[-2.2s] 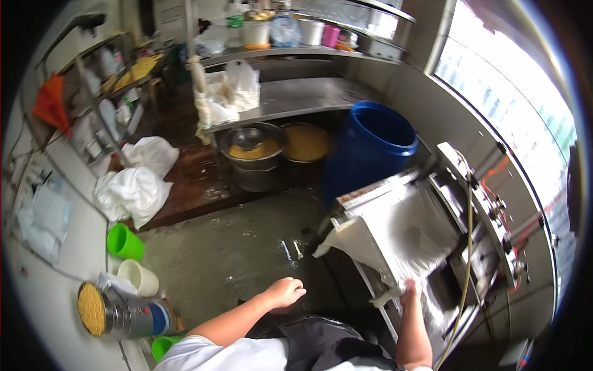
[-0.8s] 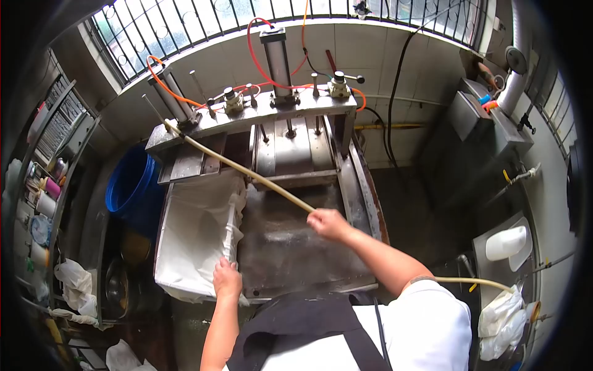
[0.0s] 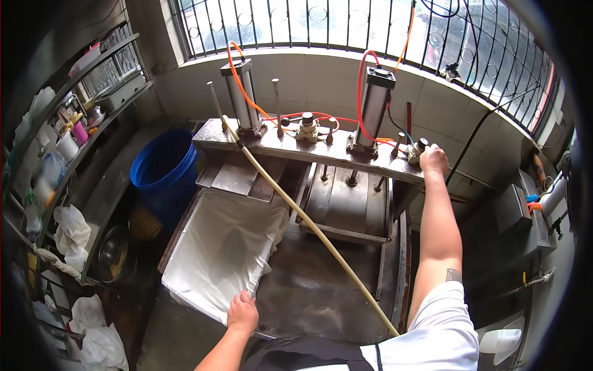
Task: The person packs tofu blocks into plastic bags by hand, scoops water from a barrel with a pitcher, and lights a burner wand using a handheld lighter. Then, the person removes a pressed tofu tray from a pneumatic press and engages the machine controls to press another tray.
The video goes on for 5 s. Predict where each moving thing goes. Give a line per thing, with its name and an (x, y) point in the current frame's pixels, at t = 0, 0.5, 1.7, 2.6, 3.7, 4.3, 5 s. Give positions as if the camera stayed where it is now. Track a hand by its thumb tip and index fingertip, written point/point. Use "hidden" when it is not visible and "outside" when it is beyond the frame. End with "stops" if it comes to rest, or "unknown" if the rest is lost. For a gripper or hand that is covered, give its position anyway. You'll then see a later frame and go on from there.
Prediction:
metal tray of pressed tofu: (344, 223) (344, 223) (347, 222) (327, 297) stops
left hand: (254, 299)/(244, 291) (253, 298)/(243, 291) (253, 297)/(243, 292) (277, 321)/(263, 298) (282, 319)/(269, 295) unknown
right hand: (427, 145)/(429, 146) (407, 141)/(423, 134) (346, 232)/(352, 220) (312, 362)/(314, 358) (316, 333)/(328, 306) unknown

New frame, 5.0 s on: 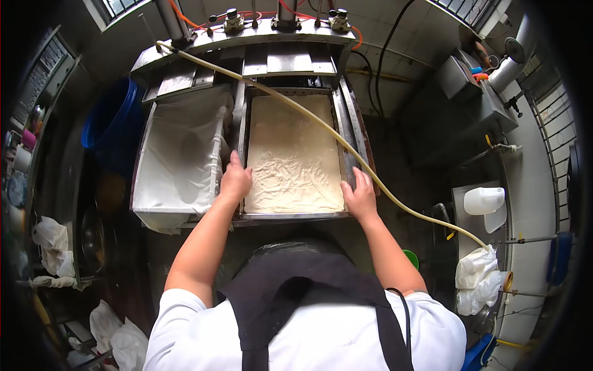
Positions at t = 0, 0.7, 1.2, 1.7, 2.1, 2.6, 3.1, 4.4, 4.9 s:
metal tray of pressed tofu: (293, 153) (290, 173) (295, 159) (318, 149) (326, 154) (307, 193) (292, 203) (287, 173) (287, 164)
left hand: (251, 166)/(238, 153) (245, 199)/(235, 197) (247, 176)/(240, 180) (286, 171)/(278, 167) (258, 131)/(249, 129) (254, 235)/(250, 232) (259, 269)/(262, 272) (180, 200)/(171, 219) (236, 195)/(220, 188)
right hand: (344, 180)/(353, 169) (343, 220)/(349, 215) (349, 184)/(356, 185) (388, 167)/(403, 157) (399, 219)/(377, 220) (358, 222)/(358, 221) (354, 216)/(356, 216) (334, 179)/(346, 155) (333, 151)/(338, 141)

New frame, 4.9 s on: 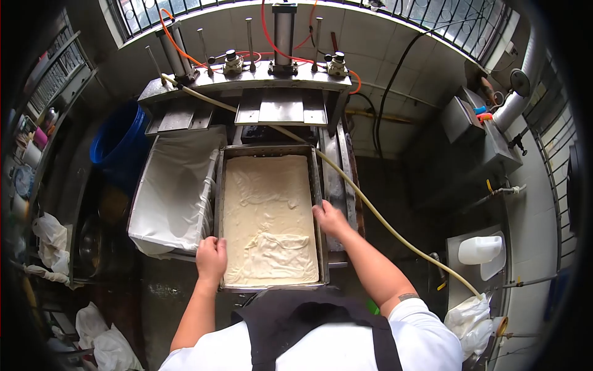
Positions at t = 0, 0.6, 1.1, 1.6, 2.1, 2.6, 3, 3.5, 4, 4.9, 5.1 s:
metal tray of pressed tofu: (270, 216) (267, 213) (273, 201) (272, 186) (272, 183) (276, 152) (273, 135) (278, 131) (274, 129) (274, 129) (276, 134)
long pale yellow hose: (345, 176) (337, 169) (293, 193) stops
press valve lever with black knob: (334, 58) (334, 58) (334, 58) (334, 58) (334, 58) (334, 58) (334, 58) (336, 59) (348, 58) (338, 58) (337, 57)
left hand: (218, 240)/(205, 231) (223, 234)/(211, 224) (228, 213)/(220, 204) (231, 191)/(223, 190) (229, 182)/(227, 195) (245, 122)/(243, 121) (245, 138)/(237, 139) (265, 136)/(271, 138) (280, 145)/(282, 144) (250, 147)/(260, 147) (266, 136)/(277, 140)
right hand: (317, 205)/(325, 194) (341, 169)/(345, 176) (328, 229)/(324, 227) (321, 198)/(325, 201) (321, 195)/(322, 193) (319, 122)/(318, 124) (336, 113)/(341, 113) (326, 52)/(341, 50) (351, 55)/(349, 54) (331, 55)/(335, 50) (331, 54)/(335, 48)

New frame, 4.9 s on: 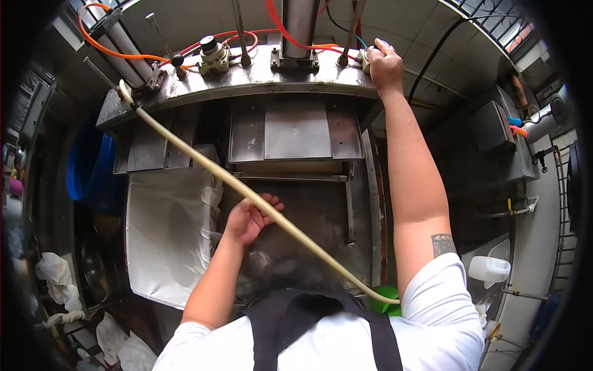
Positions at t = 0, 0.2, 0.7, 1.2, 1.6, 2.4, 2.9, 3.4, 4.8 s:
long pale yellow hose: (296, 234) (296, 234) (296, 234) (296, 234) (334, 251) (363, 195) stops
press valve lever with black knob: (380, 50) (379, 49) (389, 51) (401, 56) (398, 54) (398, 54) (398, 54) (398, 54) hidden
left hand: (256, 194)/(269, 192) (276, 175)/(292, 174) (287, 177)/(299, 173) (264, 218)/(268, 217) (280, 271)/(281, 272) (321, 338)/(317, 334) (311, 370)/(306, 359) outside outside
right hand: (373, 46)/(376, 36) (375, 46)/(377, 35) (388, 51)/(384, 40) (395, 75)/(413, 69) (365, 285)/(364, 279) (371, 341)/(372, 338) (364, 341)/(365, 335) outside/(308, 366) outside

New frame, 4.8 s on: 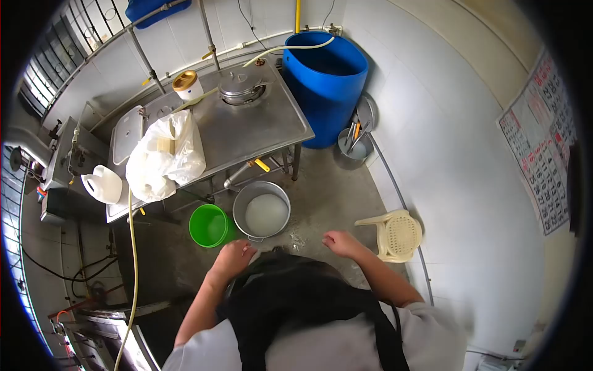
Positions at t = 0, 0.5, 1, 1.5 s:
left hand: (255, 248)/(249, 246) (273, 158)/(268, 162) (264, 129)/(265, 131) (281, 97)/(275, 101)
right hand: (323, 240)/(324, 237) (335, 175)/(335, 173) (317, 123)/(317, 125) (300, 95)/(299, 99)

